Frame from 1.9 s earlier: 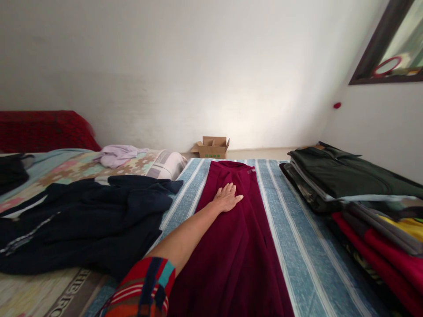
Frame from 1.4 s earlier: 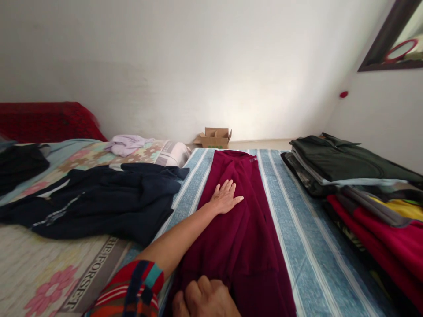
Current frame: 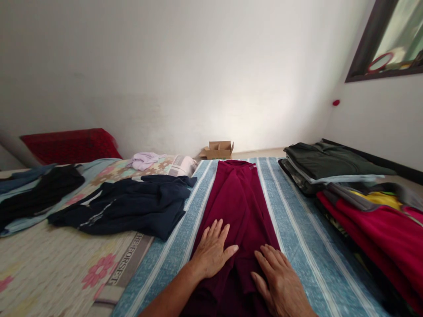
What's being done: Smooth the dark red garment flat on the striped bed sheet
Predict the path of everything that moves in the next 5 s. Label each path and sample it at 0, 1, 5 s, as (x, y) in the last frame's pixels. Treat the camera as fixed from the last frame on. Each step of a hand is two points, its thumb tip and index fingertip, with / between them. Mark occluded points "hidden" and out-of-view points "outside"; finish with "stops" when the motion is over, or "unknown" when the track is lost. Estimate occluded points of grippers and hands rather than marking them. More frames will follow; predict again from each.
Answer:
dark red garment: (237, 222) (238, 225) (235, 212)
right hand: (255, 272)/(254, 253) (256, 275)/(254, 254) (237, 175)/(240, 177)

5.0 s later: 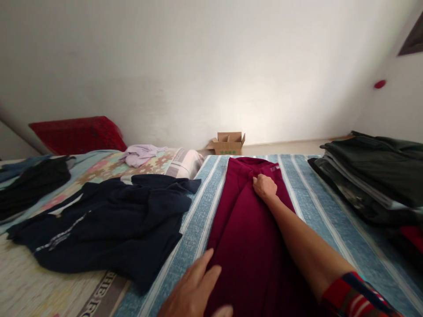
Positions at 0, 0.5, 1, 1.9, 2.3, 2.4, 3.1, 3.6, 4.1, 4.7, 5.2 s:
dark red garment: (251, 229) (250, 219) (251, 218) (250, 219) (251, 220) (250, 220) (251, 220) (251, 219) (248, 219) (247, 218) (252, 222)
right hand: (254, 178)/(258, 181) (252, 178)/(256, 181) (251, 180)/(256, 183) (252, 184)/(257, 185) (252, 184)/(258, 185) (252, 183)/(258, 184) (252, 183)/(258, 185) (252, 184)/(258, 187) (252, 184)/(258, 189) (255, 188)/(261, 193) (267, 206)/(267, 200)

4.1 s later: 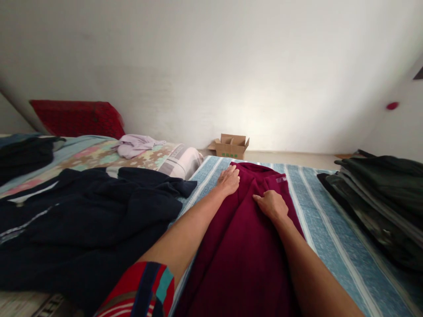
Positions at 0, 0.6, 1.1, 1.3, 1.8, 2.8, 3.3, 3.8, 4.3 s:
dark red garment: (246, 236) (246, 235) (251, 243) (253, 254) (257, 279) outside outside outside outside
left hand: (239, 177)/(240, 174) (245, 187)/(243, 184) (257, 210)/(253, 199) (262, 218)/(258, 206) (276, 247)/(264, 221) unknown
right hand: (255, 195)/(261, 201) (259, 200)/(265, 207) (273, 226)/(273, 218) (271, 253)/(264, 248) outside/(266, 284) outside outside outside unknown

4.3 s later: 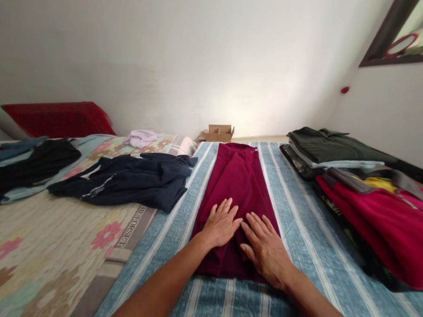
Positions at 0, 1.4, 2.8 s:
left hand: (241, 219)/(238, 207) (247, 218)/(245, 205) (250, 223)/(247, 205)
right hand: (243, 246)/(241, 225) (233, 268)/(234, 236) (236, 184)/(236, 189)

